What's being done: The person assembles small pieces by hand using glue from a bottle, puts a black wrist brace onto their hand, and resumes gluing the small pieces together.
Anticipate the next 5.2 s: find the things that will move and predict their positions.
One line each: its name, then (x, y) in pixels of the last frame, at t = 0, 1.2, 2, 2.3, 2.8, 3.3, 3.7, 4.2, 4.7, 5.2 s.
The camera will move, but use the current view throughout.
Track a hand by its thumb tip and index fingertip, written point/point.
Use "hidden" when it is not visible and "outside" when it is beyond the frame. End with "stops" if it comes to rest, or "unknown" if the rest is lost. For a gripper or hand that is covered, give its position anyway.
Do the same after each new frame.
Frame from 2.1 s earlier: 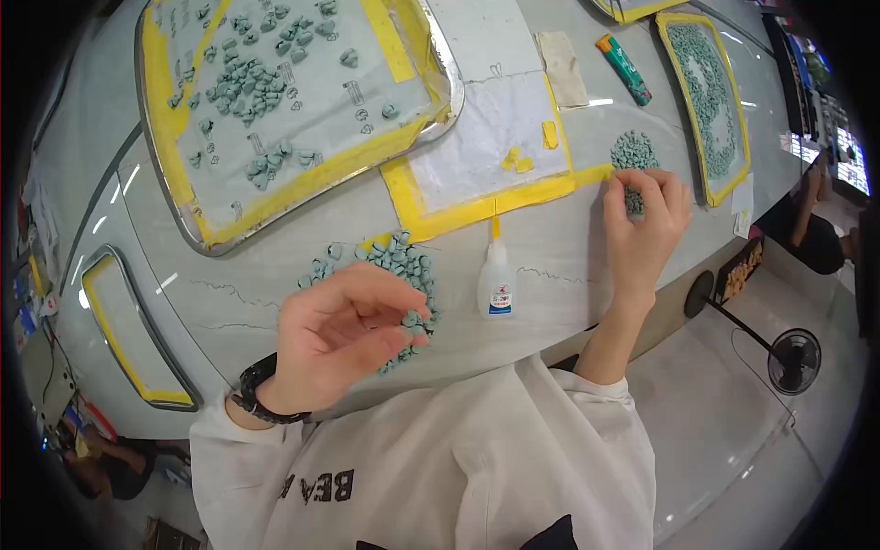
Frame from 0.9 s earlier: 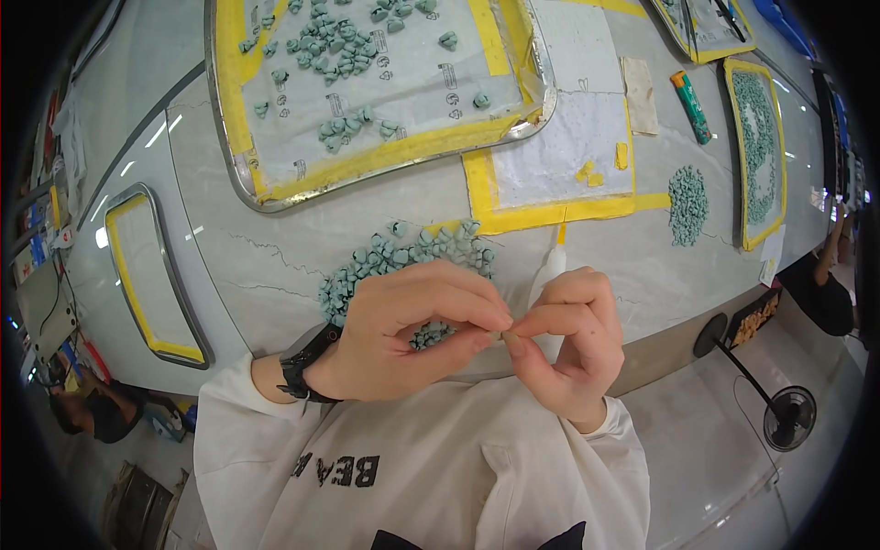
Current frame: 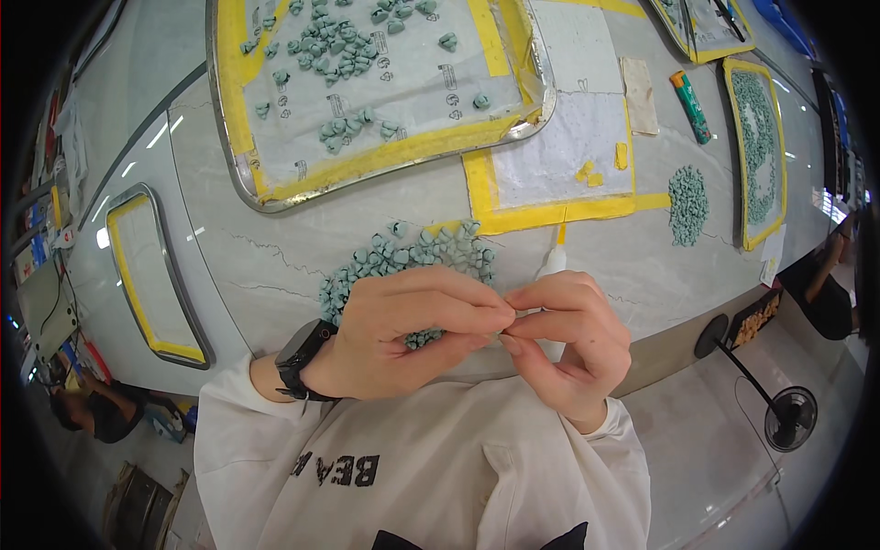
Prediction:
white glue bottle with yellow nozzle: (553, 264) (553, 264) (553, 264) (550, 313) (558, 375) (551, 376) (591, 400) stops
small teal cone-shaped piece: hidden hidden hidden hidden (487, 325) (506, 312) (490, 302) (496, 311) stops
left hand: (468, 331)/(495, 321) (467, 327)/(499, 310) (422, 223)/(439, 198) (456, 246)/(472, 232) (478, 317)/(495, 291) (481, 332)/(491, 310) (472, 324)/(498, 281) (476, 327)/(495, 290) stops
right hand: (511, 335)/(519, 323) (514, 327)/(520, 317) (549, 322)/(586, 251) (519, 338)/(546, 281) (496, 349)/(555, 350) (495, 353)/(519, 340) (538, 450)/(568, 360) (585, 456)/(542, 356) (572, 431)/(536, 350) (578, 430)/(545, 353)

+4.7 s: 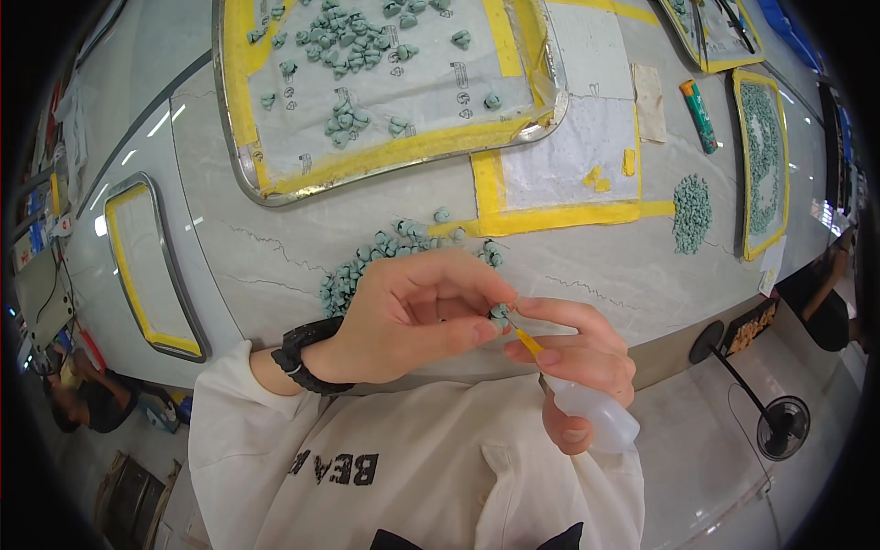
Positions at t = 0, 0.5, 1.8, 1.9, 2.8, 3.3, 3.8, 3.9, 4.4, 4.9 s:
white glue bottle with yellow nozzle: (590, 410) (594, 410) (545, 292) stops
small teal cone-shaped piece: (499, 315) (500, 316) (494, 312) (493, 312) (502, 317) (501, 322) (500, 315) (497, 315) (502, 315) (404, 181)
left hand: (478, 331)/(500, 296) (477, 330)/(499, 294) (473, 330)/(497, 293) (473, 331)/(498, 295) (485, 338)/(506, 301) (482, 335)/(498, 310) (473, 324)/(496, 298) (470, 324)/(494, 299) (477, 324)/(503, 302) (396, 201)/(414, 160)
right hand: (574, 438)/(540, 356) (580, 436)/(549, 359) (684, 215)/(689, 206) (682, 213)/(686, 206) (529, 332)/(542, 322) (511, 321)/(520, 311) (513, 321)/(521, 310) (515, 319)/(521, 313) (509, 319)/(524, 308) (542, 314)/(579, 274)

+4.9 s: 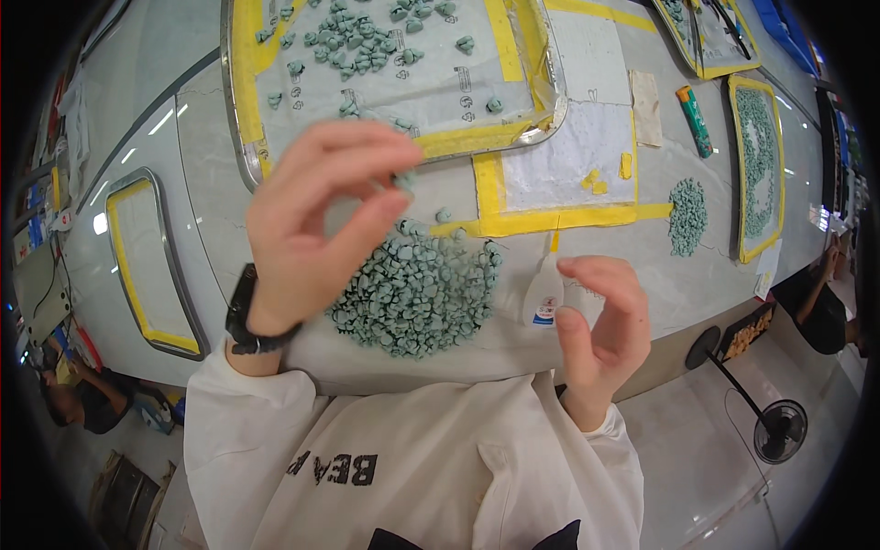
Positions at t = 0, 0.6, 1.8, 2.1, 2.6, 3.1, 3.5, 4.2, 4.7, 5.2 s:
white glue bottle with yellow nozzle: (546, 291) (568, 367) (586, 417) (587, 415) (590, 413) (531, 291) (542, 287) stops
small teal cone-shaped piece: hidden hidden (499, 311) (500, 310) (499, 309) (480, 281) (487, 292) (499, 316) (504, 329) (499, 323)
left hand: (395, 200)/(413, 160) (443, 277)/(459, 266) (479, 333)/(509, 291) (478, 331)/(508, 289) (478, 329)/(508, 286) (465, 293)/(484, 261) (465, 303)/(490, 274) (478, 327)/(502, 296) (483, 344)/(510, 311) (482, 336)/(507, 307)
right hand: (538, 311)/(574, 270) (506, 375)/(548, 333) (552, 436)/(535, 361) (550, 430)/(536, 359) (555, 427)/(538, 356) (549, 292)/(539, 253) (670, 242)/(676, 239) (602, 315)/(617, 305) (523, 344)/(528, 328) (518, 342)/(522, 325)

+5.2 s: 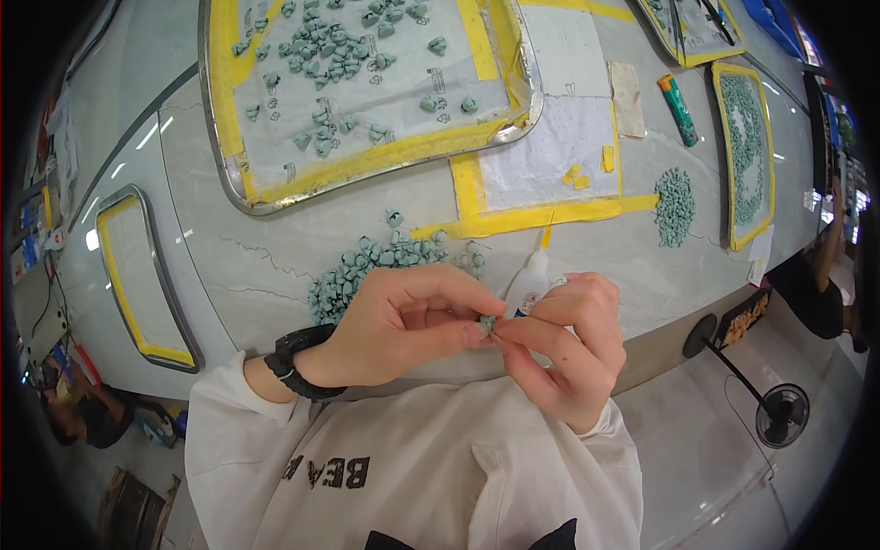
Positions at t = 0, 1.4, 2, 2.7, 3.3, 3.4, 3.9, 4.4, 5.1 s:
white glue bottle with yellow nozzle: (528, 283) (528, 283) (528, 283) (528, 283) (525, 297) (559, 324) (591, 426) (568, 413) (569, 435)
small teal cone-shaped piece: hidden hidden hidden hidden hidden hidden (471, 312) (461, 295) (467, 329)
left hand: (470, 338)/(494, 308) (467, 333)/(496, 315) (453, 313)/(475, 300) (449, 316)/(469, 305) (389, 241)/(400, 225) (408, 270)/(424, 259) (442, 315)/(482, 292) (442, 302)/(472, 271) (449, 339)/(479, 310)
right hand: (507, 342)/(509, 326) (498, 333)/(510, 332) (475, 322)/(489, 324) (478, 326)/(488, 323) (507, 332)/(531, 268) (509, 353)/(550, 294) (551, 487)/(562, 358) (546, 478)/(522, 353) (562, 460)/(520, 372)

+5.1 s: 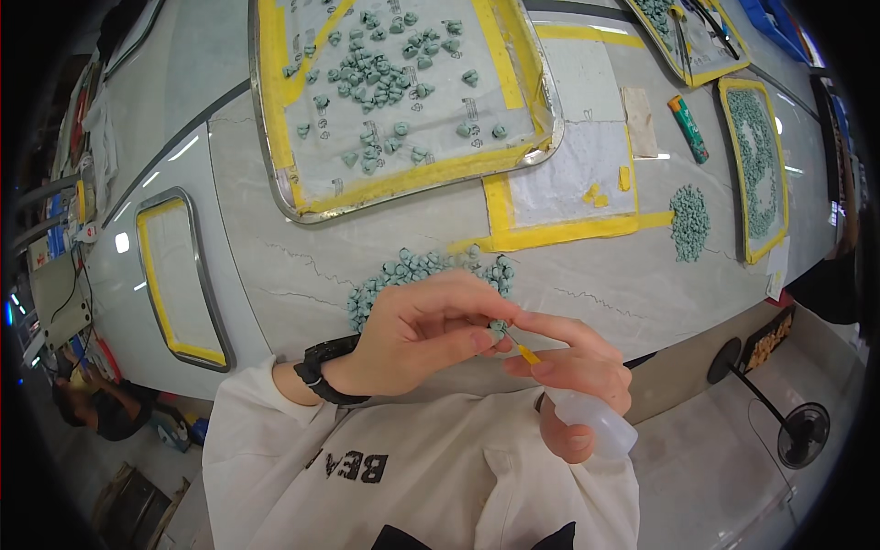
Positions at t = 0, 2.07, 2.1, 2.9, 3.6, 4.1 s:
white glue bottle with yellow nozzle: (588, 418) (570, 287) stops
small teal cone-shaped piece: (498, 329) (471, 302) (471, 303) (509, 352) (505, 334) (441, 274)
tiny teal insert piece: hidden hidden hidden (536, 324) (525, 312) (516, 256)
left hand: (481, 337)/(508, 311) (453, 310)/(476, 285) (453, 310)/(476, 286) (493, 367)/(527, 329) (493, 352)/(518, 324) (433, 290)/(454, 257)
right hand: (582, 444)/(545, 365) (683, 263)/(687, 265) (683, 263)/(687, 264) (536, 331)/(546, 322) (528, 319)/(538, 305) (543, 266)/(542, 246)

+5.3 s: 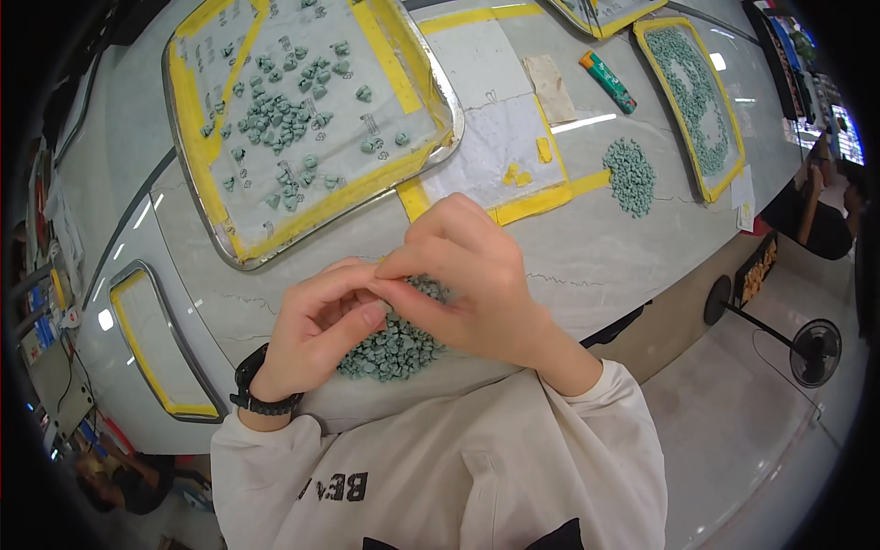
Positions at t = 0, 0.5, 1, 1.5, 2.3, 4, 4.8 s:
small teal cone-shaped piece: (384, 308) (395, 307) (393, 306) (397, 307) (351, 296) hidden hidden
left hand: (373, 311)/(396, 277) (384, 313)/(408, 270) (385, 323)/(385, 287) (384, 319)/(389, 295) (344, 304)/(346, 278) (569, 401)/(600, 365) (557, 468)/(558, 430)
right hand: (387, 292)/(387, 268) (412, 287)/(414, 277) (406, 308)/(412, 300) (403, 303)/(407, 300) (385, 300)/(386, 291) (622, 410)/(630, 390) (602, 334)/(611, 312)

